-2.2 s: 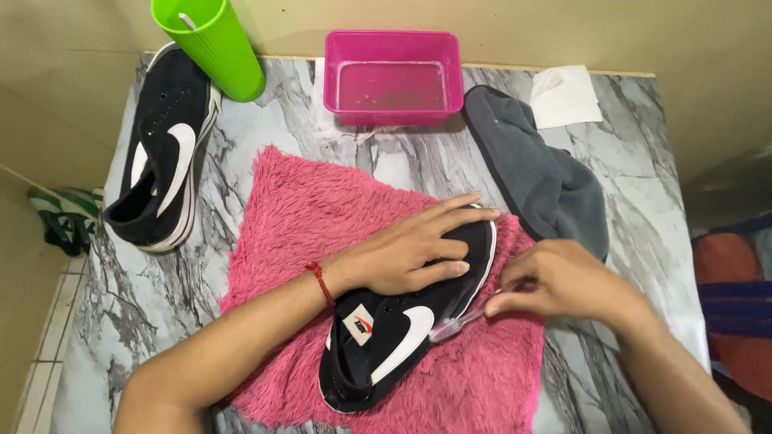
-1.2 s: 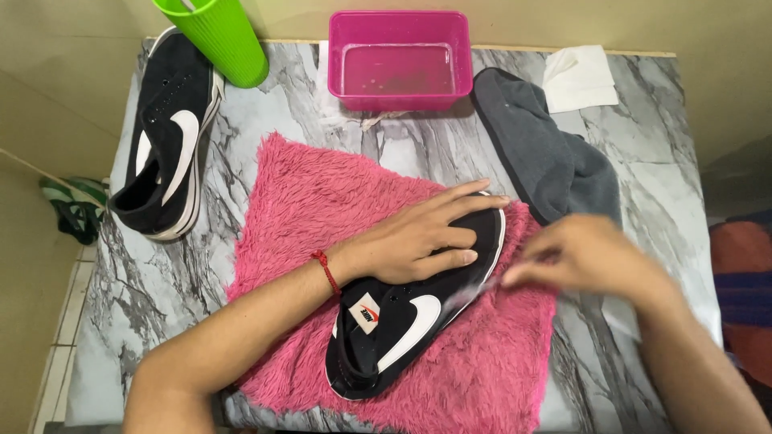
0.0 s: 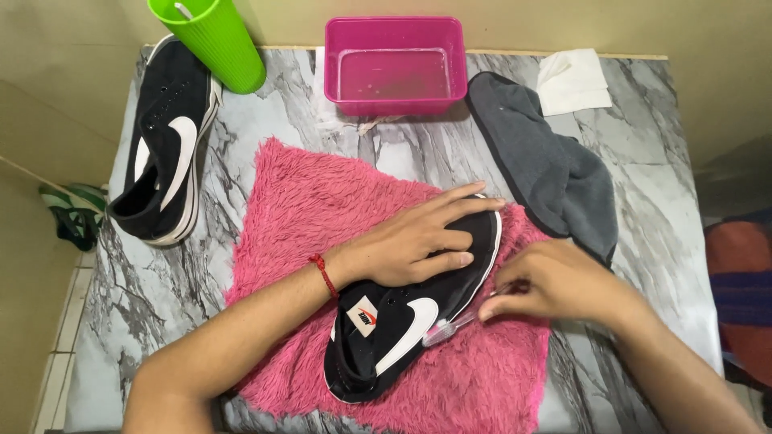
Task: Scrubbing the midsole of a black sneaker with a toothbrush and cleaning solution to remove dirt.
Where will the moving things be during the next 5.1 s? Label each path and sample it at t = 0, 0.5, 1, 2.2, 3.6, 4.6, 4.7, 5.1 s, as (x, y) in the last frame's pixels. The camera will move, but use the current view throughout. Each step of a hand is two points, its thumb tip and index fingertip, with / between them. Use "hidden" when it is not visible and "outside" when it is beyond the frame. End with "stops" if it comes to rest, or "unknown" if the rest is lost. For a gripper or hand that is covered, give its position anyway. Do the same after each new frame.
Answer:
clear toothbrush with pink bristles: (470, 317) (464, 326) (467, 324) (484, 300) (489, 299) (481, 305) (483, 298) (487, 292)
right hand: (479, 323)/(516, 308) (477, 335)/(503, 322) (476, 330)/(501, 318) (498, 303)/(510, 299) (505, 302)/(512, 300) (497, 312)/(508, 300) (497, 302)/(512, 296) (500, 297)/(511, 290)

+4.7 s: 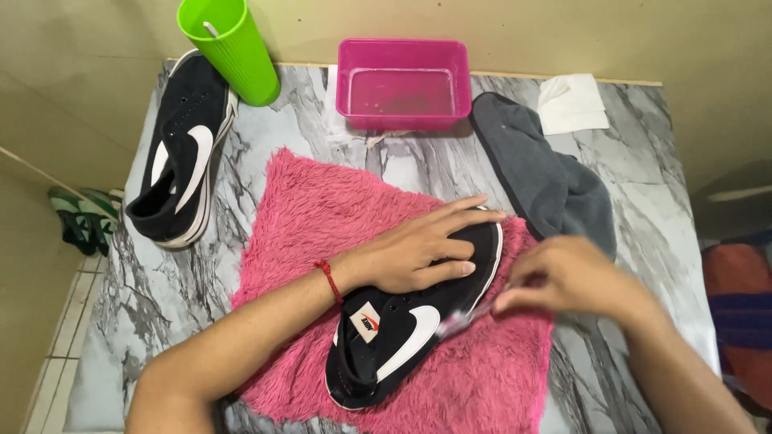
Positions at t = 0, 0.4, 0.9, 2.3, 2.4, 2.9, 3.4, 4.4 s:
clear toothbrush with pink bristles: (484, 309) (488, 303) (518, 264) (511, 274) (493, 298) (485, 308) (503, 280) (476, 321)
right hand: (498, 313)/(513, 309) (501, 308)/(511, 302) (532, 270)/(539, 264) (523, 283)/(532, 276) (508, 305)/(518, 301) (499, 311)/(514, 305) (516, 280)/(522, 274) (487, 329)/(515, 324)

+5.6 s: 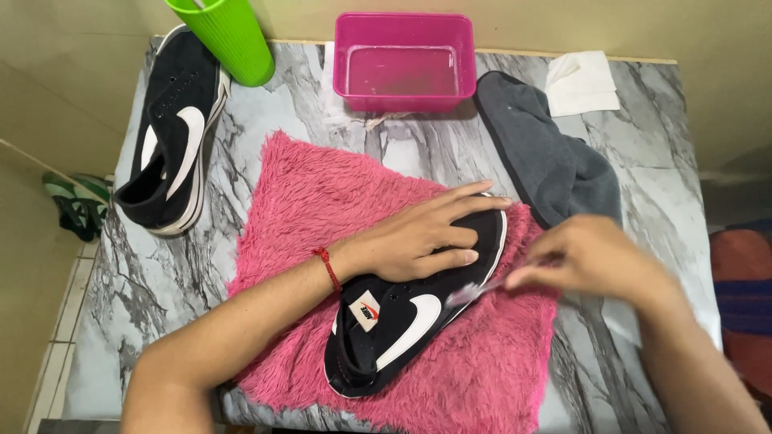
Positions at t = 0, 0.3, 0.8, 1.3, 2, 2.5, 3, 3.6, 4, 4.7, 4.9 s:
clear toothbrush with pink bristles: (496, 285) (496, 278) (501, 278) (484, 299) (491, 286) (486, 292) (474, 310) (481, 296) (475, 285) (456, 318) (482, 269)
black sneaker with white swoosh: (415, 294) (414, 294) (414, 294) (414, 294) (414, 294) (415, 293) (414, 295) (413, 292) (402, 281) (406, 268) (405, 268)
left hand: (474, 258)/(453, 262) (474, 258)/(452, 262) (474, 258)/(453, 262) (477, 257)/(456, 257) (473, 258)/(453, 262) (474, 258)/(454, 261) (475, 257)/(456, 256) (474, 250)/(453, 250) (457, 217)/(430, 228) (447, 197)/(425, 215) (445, 196)/(421, 214)
right hand: (509, 289)/(518, 286) (514, 281)/(531, 286) (516, 284)/(530, 285) (498, 304)/(522, 297) (504, 296)/(529, 291) (501, 299)/(513, 295) (488, 315)/(513, 305) (495, 300)/(514, 290) (491, 289)/(505, 276) (474, 318)/(491, 302) (498, 278)/(505, 266)

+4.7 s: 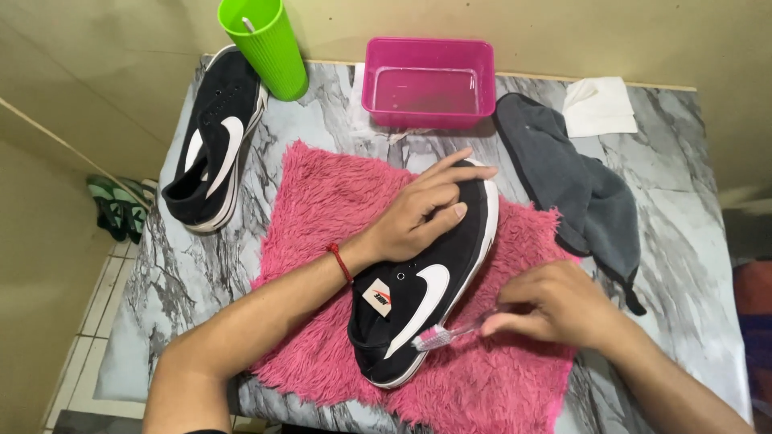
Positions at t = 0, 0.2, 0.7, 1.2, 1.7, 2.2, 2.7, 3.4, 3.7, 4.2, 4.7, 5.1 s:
clear toothbrush with pink bristles: (469, 327) (496, 280) (501, 280) (495, 291) (482, 315) (496, 292) (499, 292) (503, 283) (483, 319) (487, 312) (508, 283) (501, 270)
left hand: (466, 207)/(444, 223) (464, 206)/(440, 222) (463, 207)/(440, 223) (465, 208)/(443, 224) (467, 211)/(444, 225) (474, 226)/(504, 200) (474, 225)/(504, 195) (475, 227)/(504, 193) (476, 228)/(505, 195) (475, 227)/(506, 197) (479, 229)/(507, 200) (483, 233)/(511, 206)
right hand: (487, 327)/(505, 313) (512, 288)/(520, 279) (512, 281)/(520, 279) (513, 297)/(522, 297) (493, 324)/(519, 311) (513, 293)/(520, 285) (515, 295)/(523, 290) (518, 289)/(526, 277) (495, 329)/(517, 314) (500, 323)/(527, 314) (518, 292)/(530, 281) (517, 278)/(530, 270)

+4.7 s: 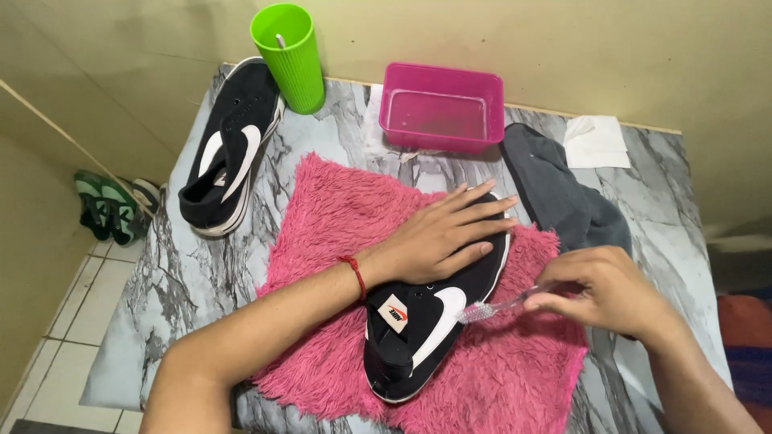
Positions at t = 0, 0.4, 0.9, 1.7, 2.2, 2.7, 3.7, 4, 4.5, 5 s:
clear toothbrush with pink bristles: (514, 303) (508, 289) (510, 135) (462, 109) (466, 117) (472, 117) (483, 141) (485, 131) (489, 133) (491, 142)
right hand: (525, 312)/(535, 301) (524, 298)/(536, 290) (541, 160)/(537, 151) (480, 121)/(473, 124) (486, 129)/(476, 128) (494, 132)/(490, 134) (511, 151)/(496, 145) (514, 141)/(500, 138) (518, 144)/(504, 141) (514, 158)/(506, 148)

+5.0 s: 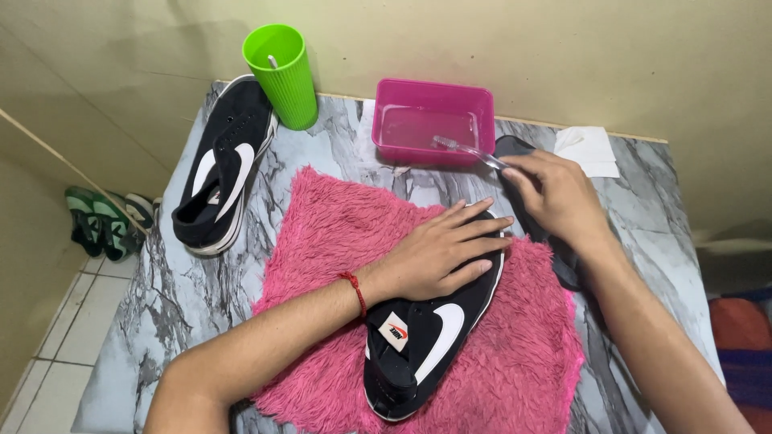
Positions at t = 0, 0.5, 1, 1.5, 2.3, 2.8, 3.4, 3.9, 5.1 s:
clear toothbrush with pink bristles: (482, 156) (489, 154) (495, 158) (496, 160) (499, 161) (503, 161) (511, 158) (508, 160) (500, 158)
left hand: (489, 264)/(511, 243) (489, 264)/(512, 242) (489, 263)/(512, 243) (490, 264)/(511, 245) (491, 272)/(511, 248) (483, 281)/(509, 253) (467, 287)/(487, 256) (469, 300)/(478, 258) (480, 269)/(490, 264)
right hand: (506, 171)/(497, 161) (512, 174)/(504, 160) (518, 182)/(511, 167) (522, 182)/(512, 168) (520, 186)/(515, 175) (525, 186)/(523, 177) (535, 187)/(532, 176) (530, 189)/(527, 178) (520, 191)/(514, 175)

